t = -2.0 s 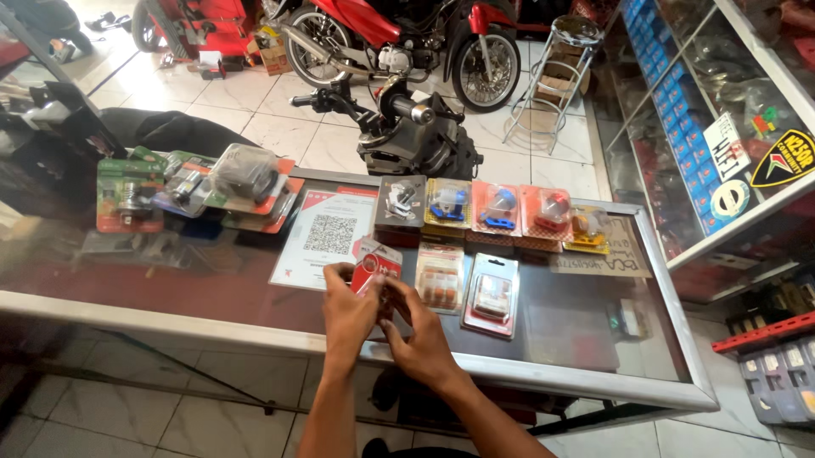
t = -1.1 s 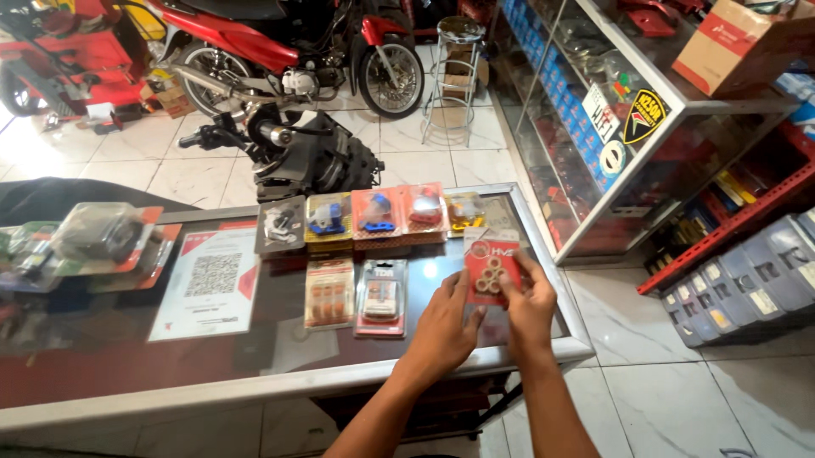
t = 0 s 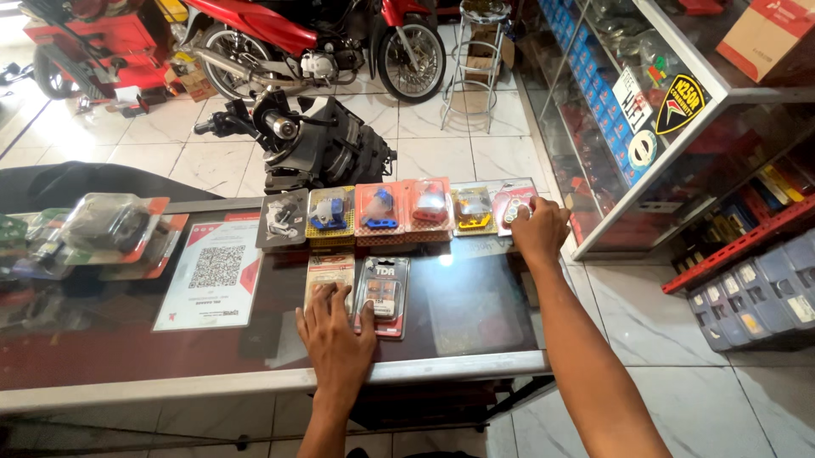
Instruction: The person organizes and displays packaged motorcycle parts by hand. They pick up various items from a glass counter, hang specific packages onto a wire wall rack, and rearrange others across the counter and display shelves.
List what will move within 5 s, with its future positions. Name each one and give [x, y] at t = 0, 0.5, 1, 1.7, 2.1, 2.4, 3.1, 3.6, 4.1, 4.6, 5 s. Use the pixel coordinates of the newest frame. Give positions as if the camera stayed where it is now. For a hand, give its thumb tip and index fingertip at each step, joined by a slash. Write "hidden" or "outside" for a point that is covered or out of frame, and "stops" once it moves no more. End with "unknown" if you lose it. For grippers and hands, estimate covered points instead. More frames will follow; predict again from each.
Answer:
beige blister pack of orange rollers: [329, 282] [329, 282] [329, 282] [329, 282] [329, 282] [329, 282] [339, 293] [336, 288] [297, 295] stops
left hand: [369, 306]/[345, 288] [374, 305]/[344, 286] [389, 311]/[349, 289] [388, 309]/[349, 288] [389, 308]/[349, 289] [389, 308]/[349, 288] [327, 307]/[310, 291] [319, 310]/[304, 299] [279, 318]/[260, 307] stops
right hand: [522, 210]/[533, 202] [519, 212]/[530, 202] [507, 215]/[525, 202] [501, 217]/[523, 203] [498, 217]/[523, 202] [499, 216]/[525, 202] [368, 309]/[369, 284] [313, 347]/[321, 297] [284, 330]/[288, 302] [286, 329]/[287, 300] [297, 339]/[302, 298]

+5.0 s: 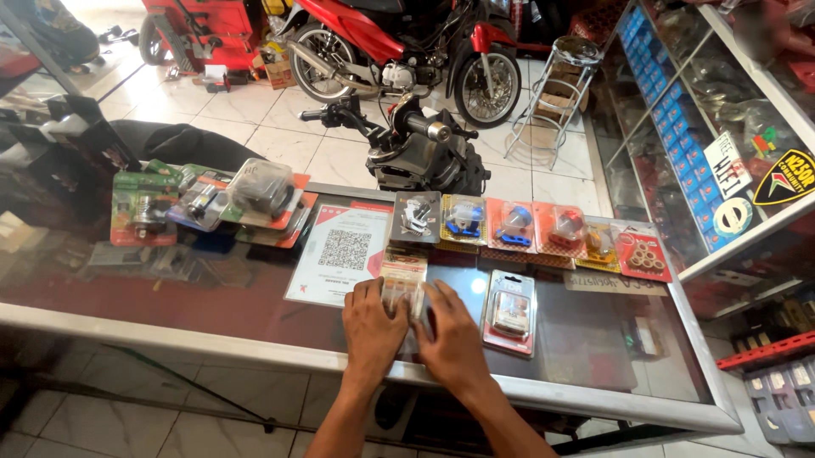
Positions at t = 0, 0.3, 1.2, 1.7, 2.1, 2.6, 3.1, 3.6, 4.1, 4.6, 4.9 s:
TDR blister pack: [511, 313] [504, 308] [451, 291] [447, 288] [448, 287] [449, 287] hidden hidden hidden hidden hidden
left hand: [405, 299]/[380, 280] [408, 303]/[386, 280] [411, 311]/[399, 279] [417, 310]/[407, 282] [419, 313]/[405, 283] [436, 318]/[436, 298] outside outside outside outside unknown
right hand: [419, 321]/[430, 283] [483, 321]/[519, 286] [428, 315]/[455, 280] [430, 311]/[453, 276] [432, 310]/[454, 274] [512, 372]/[528, 348] outside outside outside unknown

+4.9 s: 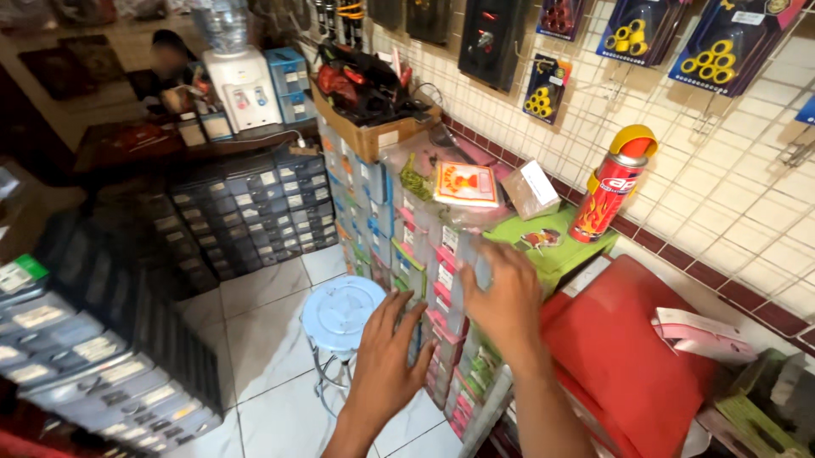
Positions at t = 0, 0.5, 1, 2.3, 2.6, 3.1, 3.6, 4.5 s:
small dark pack of yellow rollers: [544, 90] [544, 90] [606, 117] [605, 123] [597, 122] [548, 146] [422, 201] [284, 349]
left hand: [433, 345]/[422, 305] [485, 252]/[483, 222] [558, 95]/[562, 120] [625, 104]/[624, 111] [613, 104]/[621, 105] [541, 172]/[546, 171] [412, 223]/[423, 224] [286, 368]/[282, 363]
right hand: [467, 264]/[474, 243] [536, 169]/[562, 148] [596, 156]/[634, 128] [635, 136]/[636, 135] [627, 133]/[629, 133] [578, 170]/[578, 168] [446, 225]/[435, 226] [303, 338]/[302, 353]

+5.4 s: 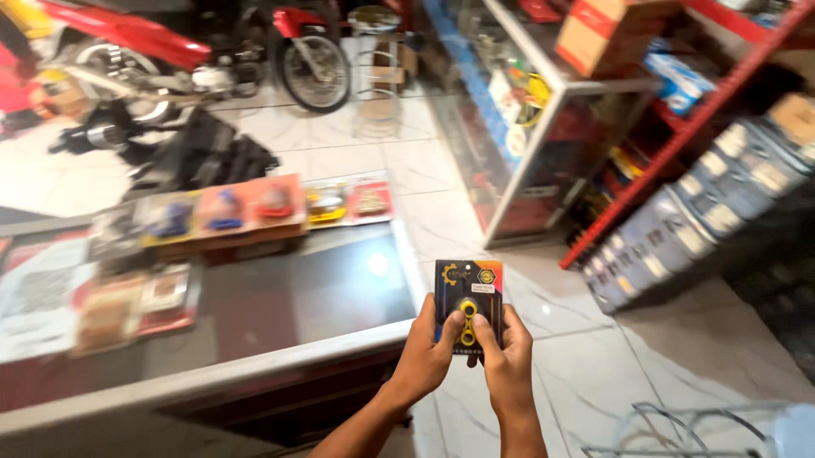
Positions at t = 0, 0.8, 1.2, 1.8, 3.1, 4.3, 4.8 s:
small dark pack of yellow rollers: [467, 308] [289, 303] [276, 296] [274, 296] hidden hidden hidden
left hand: [460, 311]/[459, 307] [259, 344]/[241, 336] [228, 339]/[210, 311] [232, 344]/[218, 317] outside outside outside
right hand: [477, 316]/[474, 316] [289, 338]/[298, 296] [277, 323]/[286, 287] [276, 319]/[289, 289] outside unknown

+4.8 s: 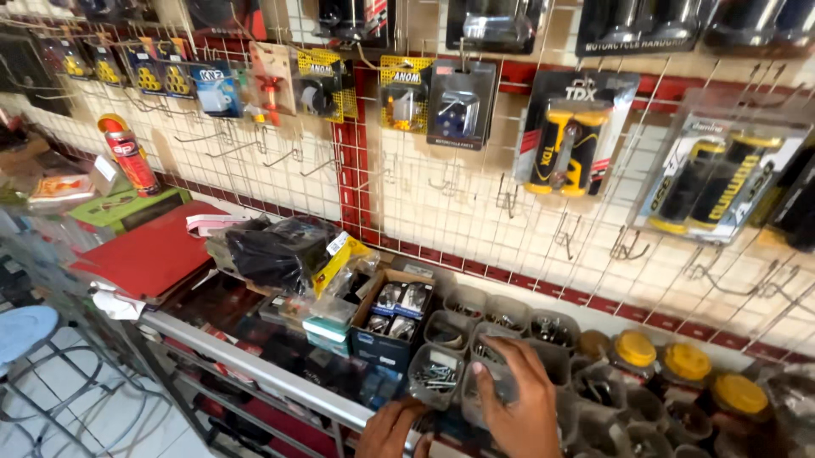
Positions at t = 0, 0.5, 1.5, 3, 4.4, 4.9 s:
grey blister pack with blue part: [460, 104] [460, 104] [493, 87] [501, 76] [270, 417] outside
left hand: [426, 436]/[421, 409] [426, 340]/[427, 323] [497, 110]/[488, 92] [521, 73]/[519, 45] [252, 424]/[249, 404] outside
right hand: [480, 363]/[487, 338] [515, 263]/[542, 230] [530, 124]/[532, 117] [532, 109]/[536, 103] [303, 424]/[300, 406] outside

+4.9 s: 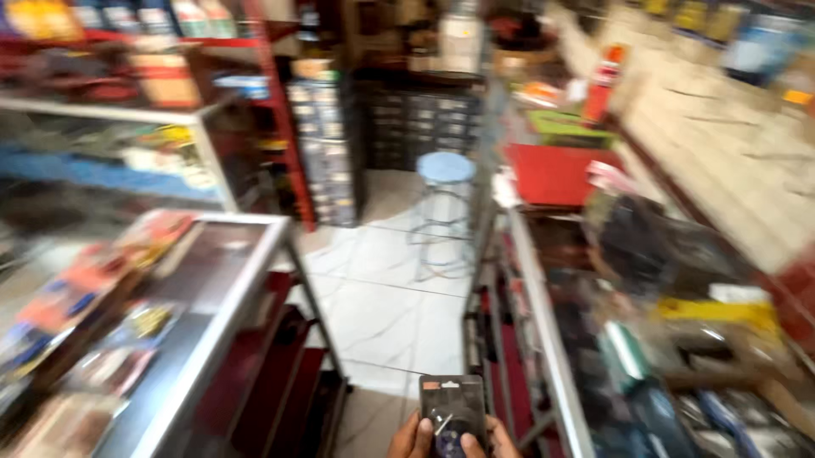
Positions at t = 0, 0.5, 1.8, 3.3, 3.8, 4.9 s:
grey blister pack with blue part: [452, 420] outside hidden hidden hidden hidden
left hand: [426, 422]/[436, 404] outside unknown
right hand: [467, 432]/[470, 414] outside unknown

